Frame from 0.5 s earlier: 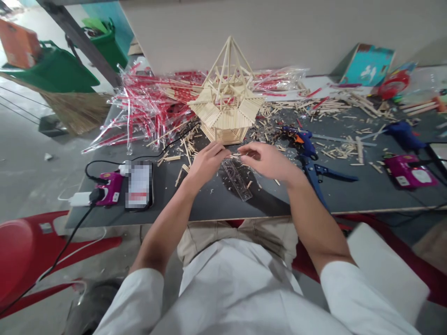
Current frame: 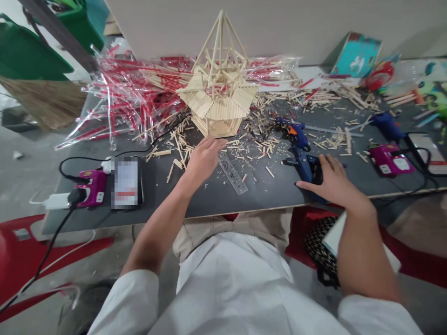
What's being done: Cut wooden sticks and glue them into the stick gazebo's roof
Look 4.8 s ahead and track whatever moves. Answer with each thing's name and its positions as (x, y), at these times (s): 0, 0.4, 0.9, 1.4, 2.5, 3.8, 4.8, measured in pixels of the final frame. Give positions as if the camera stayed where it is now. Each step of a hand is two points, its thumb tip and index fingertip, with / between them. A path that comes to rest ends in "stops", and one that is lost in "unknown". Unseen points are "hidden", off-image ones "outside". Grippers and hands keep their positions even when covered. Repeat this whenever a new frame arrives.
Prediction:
short wooden stick: (229, 142) (225, 138) (234, 140) (230, 144) (227, 146) (231, 143) (222, 104)
blue-handled cutters: (307, 170) (307, 168) (255, 159) (243, 155) (239, 157) (241, 152) (243, 175)
left hand: (222, 145)/(228, 144) (222, 144)/(226, 142) (229, 148)/(229, 145) (229, 148)/(230, 147) (227, 147)/(228, 148) (222, 149)/(227, 145) (217, 101)/(218, 104)
right hand: (300, 179)/(322, 156) (311, 179)/(320, 172) (252, 170)/(256, 177) (240, 166)/(247, 174) (236, 169)/(238, 170) (247, 165)/(252, 173) (295, 132)/(308, 125)

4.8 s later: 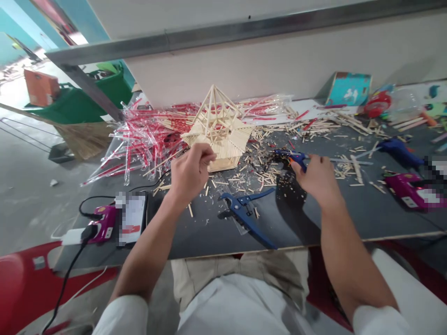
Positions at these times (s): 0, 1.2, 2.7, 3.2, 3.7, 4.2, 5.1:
short wooden stick: (214, 154) (225, 121) (225, 123) (224, 123) (226, 124) (228, 124) (225, 166)
blue-handled cutters: (243, 210) (243, 210) (243, 210) (243, 210) (243, 210) (243, 210) (241, 199)
left hand: (209, 153)/(210, 154) (225, 125)/(224, 123) (223, 124)/(219, 124) (221, 124)/(218, 125) (222, 123)/(219, 125) (222, 123)/(221, 125) (223, 172)/(223, 178)
right hand: (293, 165)/(306, 157) (236, 124)/(226, 118) (231, 123)/(225, 124) (230, 122)/(226, 124) (232, 126)/(230, 112) (239, 125)/(239, 112) (250, 209)/(252, 194)

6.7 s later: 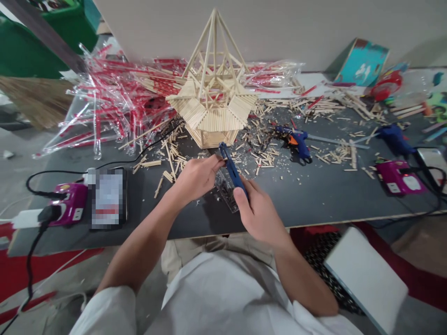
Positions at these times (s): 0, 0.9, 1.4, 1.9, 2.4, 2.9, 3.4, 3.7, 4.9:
short wooden stick: (223, 160) (220, 153) (225, 130) (222, 84) (216, 78) (214, 82) (214, 78) (217, 77) (217, 82)
blue-handled cutters: (233, 170) (244, 175) (241, 177) stops
left hand: (217, 165)/(220, 169) (215, 158)/(221, 156) (224, 134)/(219, 134) (222, 93)/(217, 92) (212, 78)/(210, 81) (215, 83)/(203, 68) (208, 82)/(213, 81) (208, 82)/(213, 83) (209, 85)/(214, 86)
right hand: (236, 188)/(231, 180) (246, 188)/(257, 187) (238, 188)/(248, 168) (225, 86)/(222, 86) (224, 75)/(220, 77) (221, 75)/(218, 83) (219, 74)/(217, 81) (224, 77)/(221, 75) (226, 78)/(221, 82)

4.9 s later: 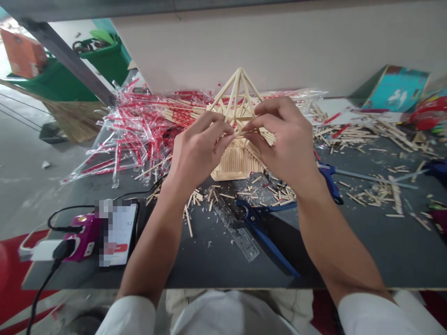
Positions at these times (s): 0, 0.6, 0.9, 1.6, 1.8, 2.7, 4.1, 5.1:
short wooden stick: (238, 133) (239, 133) (242, 132) (263, 198) (243, 211) (238, 210) (239, 211) (244, 211)
blue-handled cutters: (258, 223) (258, 223) (258, 223) (259, 230) (260, 224) (261, 228) (252, 219) (268, 219)
left hand: (229, 135)/(234, 135) (233, 133)/(234, 132) (247, 135)/(240, 123) (258, 208)/(261, 211) (240, 214)/(244, 218) (231, 219)/(235, 224) (226, 224)/(238, 227) (241, 218)/(242, 214)
right hand: (248, 131)/(242, 132) (248, 131)/(245, 131) (253, 137)/(253, 132) (262, 258)/(267, 205) (266, 241)/(269, 210) (259, 248)/(255, 235) (261, 239)/(266, 248) (268, 232)/(281, 209)

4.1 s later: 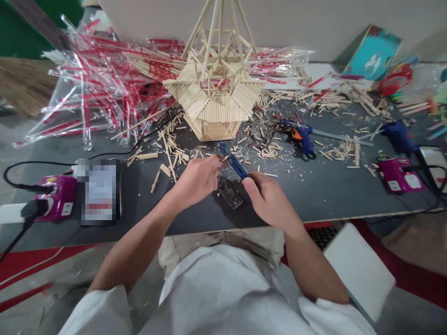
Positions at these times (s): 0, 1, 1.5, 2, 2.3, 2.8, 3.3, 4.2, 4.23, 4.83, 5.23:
short wooden stick: (225, 159) (229, 155) (229, 115) (223, 63) (223, 62) (228, 62) (227, 63) (225, 64) (225, 64) (227, 60) (238, 105)
blue-handled cutters: (237, 167) (251, 171) stops
left hand: (213, 172)/(224, 174) (226, 160)/(227, 160) (228, 121)/(228, 122) (197, 35)/(203, 22) (218, 69)/(223, 60) (217, 60)/(222, 65) (217, 68)/(220, 66) (214, 69)/(219, 63) (214, 69)/(219, 63) (231, 65)/(228, 46) (233, 108)/(238, 104)
right hand: (245, 179)/(248, 191) (251, 181)/(263, 161) (238, 111)/(232, 117) (238, 55)/(228, 62) (238, 54)/(226, 60) (238, 61)/(231, 60) (238, 63)/(228, 59) (237, 61)/(228, 59) (237, 61)/(228, 59) (239, 63)/(233, 60) (244, 105)/(243, 111)

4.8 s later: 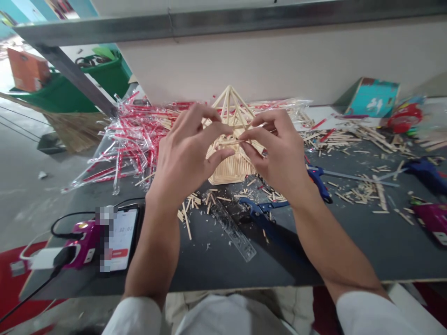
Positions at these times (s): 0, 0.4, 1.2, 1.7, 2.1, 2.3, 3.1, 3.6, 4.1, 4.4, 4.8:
short wooden stick: (234, 141) (244, 175) (225, 206) (225, 205) (226, 204) (226, 204) (229, 207) (220, 203) (217, 200) stops
blue glue gun with orange trigger: (316, 177) (316, 177) (317, 172) (314, 160) (279, 175) (270, 178) (268, 178) (276, 175) (264, 181) stops
left hand: (237, 151)/(234, 136) (240, 177)/(244, 172) (227, 208)/(224, 204) (227, 207)/(224, 203) (229, 207)/(224, 203) (230, 208)/(226, 205) (230, 210)/(228, 207) (222, 204)/(220, 202) (216, 195)/(214, 202) stops
right hand: (243, 143)/(238, 142) (250, 178)/(250, 180) (308, 182)/(315, 176) (297, 173)/(302, 166) (267, 190)/(277, 182) (263, 195)/(272, 188) (262, 194)/(271, 187) (262, 195)/(276, 182) (258, 197)/(264, 186) stops

